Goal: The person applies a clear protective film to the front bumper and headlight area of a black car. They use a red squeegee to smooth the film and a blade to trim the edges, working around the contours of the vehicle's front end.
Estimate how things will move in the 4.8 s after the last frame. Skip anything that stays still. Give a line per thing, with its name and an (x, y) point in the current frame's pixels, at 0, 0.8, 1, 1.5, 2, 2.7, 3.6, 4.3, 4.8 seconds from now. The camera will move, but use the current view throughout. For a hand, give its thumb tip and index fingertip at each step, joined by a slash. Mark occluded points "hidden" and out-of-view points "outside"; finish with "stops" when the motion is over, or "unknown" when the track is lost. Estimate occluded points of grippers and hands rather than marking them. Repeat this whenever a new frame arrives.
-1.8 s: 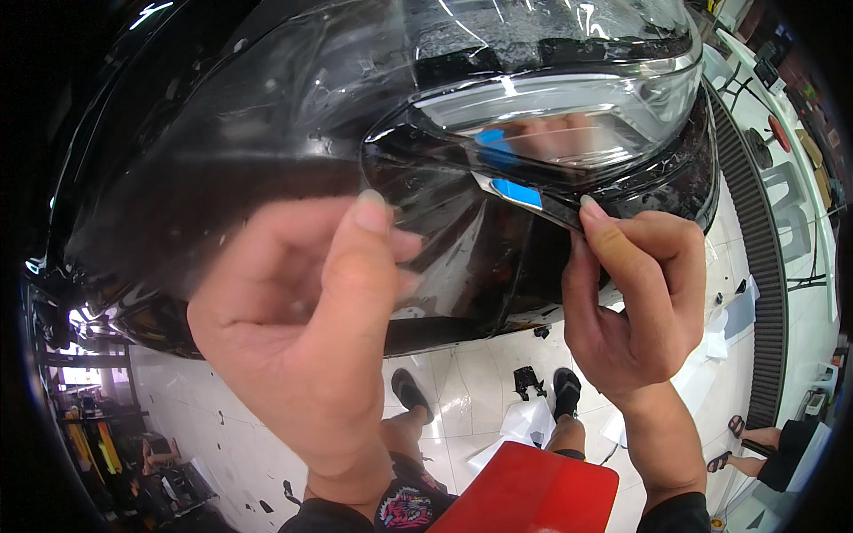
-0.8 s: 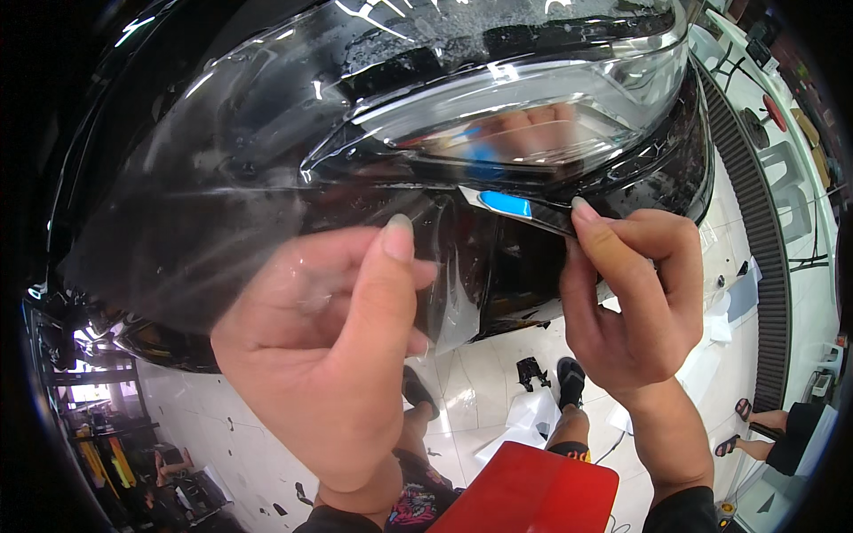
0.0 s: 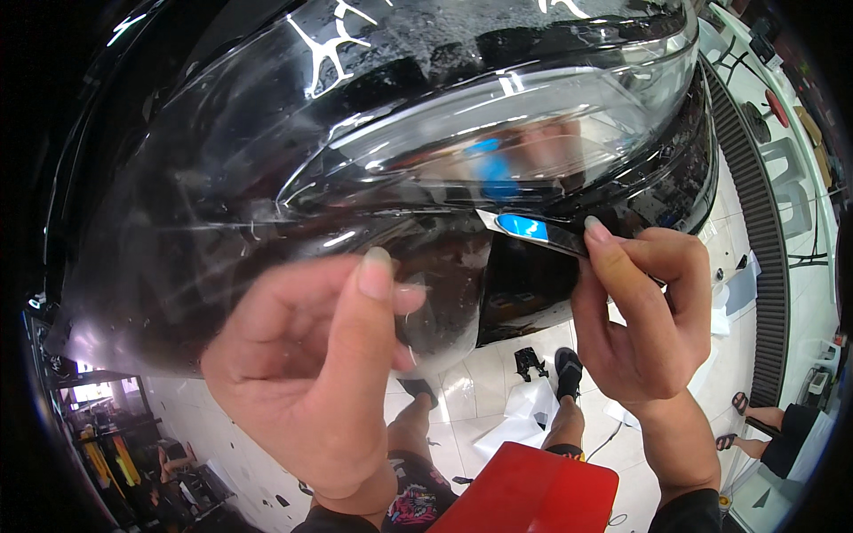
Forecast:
metal utility knife with blue label: (541, 233) (642, 215) (529, 165) (528, 141) (439, 96) (591, 505) outside stops
red squeegee: (533, 496) (533, 496) (533, 496) (533, 496) (533, 496) (533, 496) (533, 496) (616, 293) (522, 245)
clear protective film: (367, 184) (451, 131) (438, 121) (428, 101) (374, 118) (221, 200) (357, 107) (319, 126) (291, 132)
left hand: (361, 253)/(366, 253) (462, 261)/(446, 265) (421, 246)/(407, 251) (333, 335)/(291, 269) (320, 222)/(332, 230) (114, 233)/(146, 244) (227, 178)/(222, 178) (255, 232)/(226, 188) (240, 198)/(230, 184)
right hand: (600, 258)/(594, 231) (598, 239)/(624, 186) (489, 192)/(524, 158) (478, 186)/(544, 167) (373, 177)/(465, 176) (590, 522)/(583, 491) outside (575, 394)/(556, 309) (470, 264)/(456, 213)

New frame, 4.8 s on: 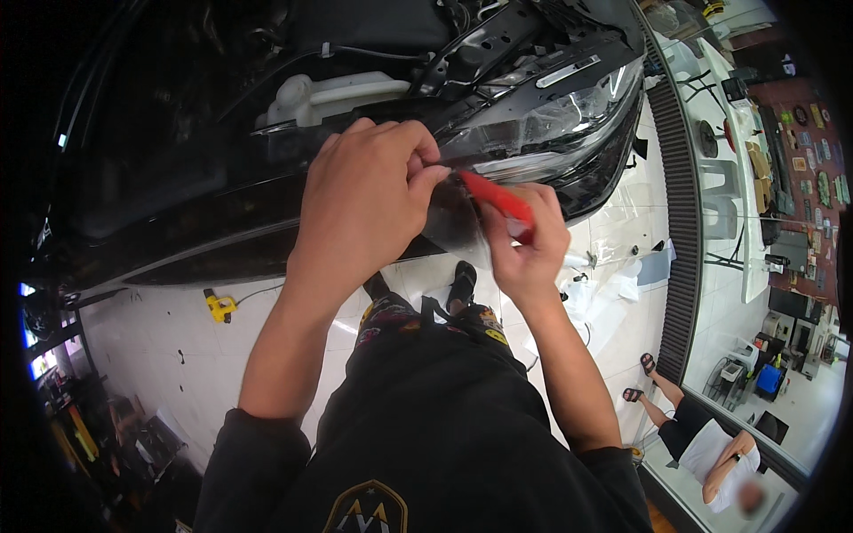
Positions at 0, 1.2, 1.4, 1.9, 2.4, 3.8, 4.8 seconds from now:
red squeegee: (498, 201) (497, 206) (512, 224) (510, 208) (499, 196) (496, 201) (519, 199)
clear protective film: (467, 157) (484, 142) (477, 147) stops
left hand: (435, 170)/(422, 161) (449, 159)/(435, 157) (441, 157)/(429, 156) stops
right hand: (496, 208)/(499, 192) (488, 210)/(491, 202) (521, 241)/(508, 205) (516, 220)/(489, 179) (512, 211)/(493, 170) (506, 222)/(486, 184) (522, 222)/(508, 181)

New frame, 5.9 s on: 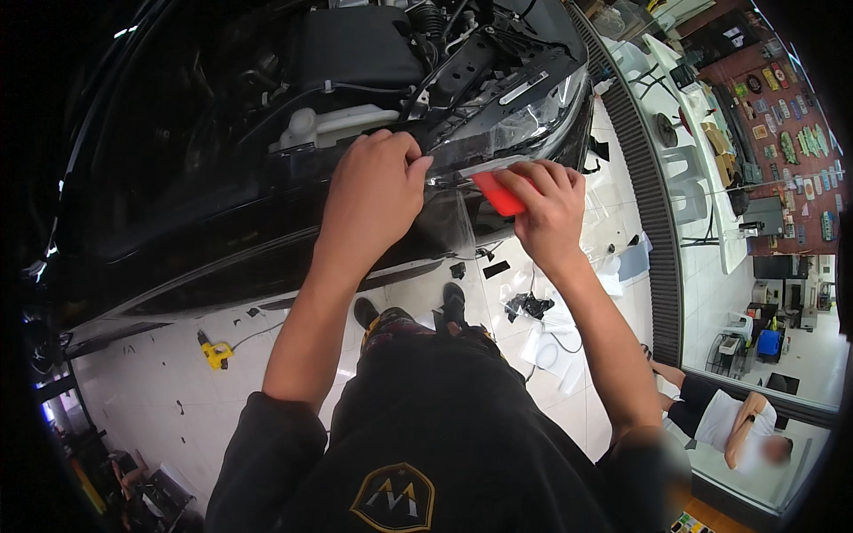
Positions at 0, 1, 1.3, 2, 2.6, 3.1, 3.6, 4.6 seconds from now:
metal utility knife with blue label: (524, 87) (524, 87) (513, 95) (558, 106) (519, 151) (504, 160) (497, 163) (484, 170)
red squeegee: (504, 191) (517, 448) (597, 400) stops
left hand: (422, 162)/(410, 161) (402, 159)/(401, 150) (432, 220)/(441, 184) (447, 259)/(446, 187) (464, 261)/(442, 186) (467, 264)/(448, 189) (463, 268)/(447, 194) (458, 268)/(447, 195)
right hand: (521, 200)/(500, 170) (597, 365)/(578, 349) (543, 90)/(531, 78) (575, 115)/(564, 103) (552, 155)/(531, 145) (534, 165)/(521, 149) (530, 165)/(514, 152) (521, 164)/(506, 154)

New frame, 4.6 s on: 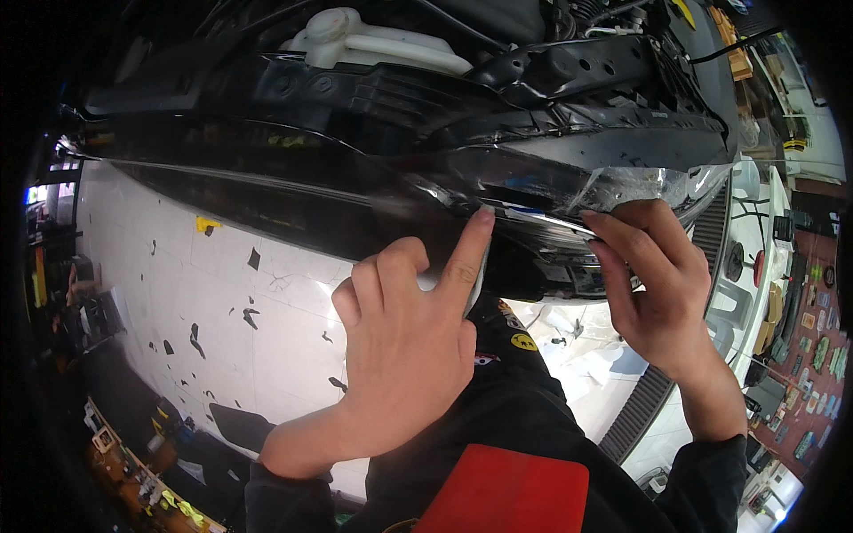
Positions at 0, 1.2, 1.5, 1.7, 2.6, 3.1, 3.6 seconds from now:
metal utility knife with blue label: (550, 221) (548, 224) (567, 231) (579, 236) (626, 239) (638, 239) (649, 230)
left hand: (436, 322)/(478, 222) (426, 327)/(470, 218) (427, 327)/(468, 214) (429, 327)/(462, 212) (401, 331)/(436, 212) (399, 333)/(429, 212) (388, 336)/(412, 213)
right hand: (605, 244)/(596, 221) (610, 267)/(599, 229) (623, 274)/(616, 234) (631, 262)/(626, 235) (658, 262)/(659, 231) (665, 261)/(669, 231) (679, 248)/(680, 221)

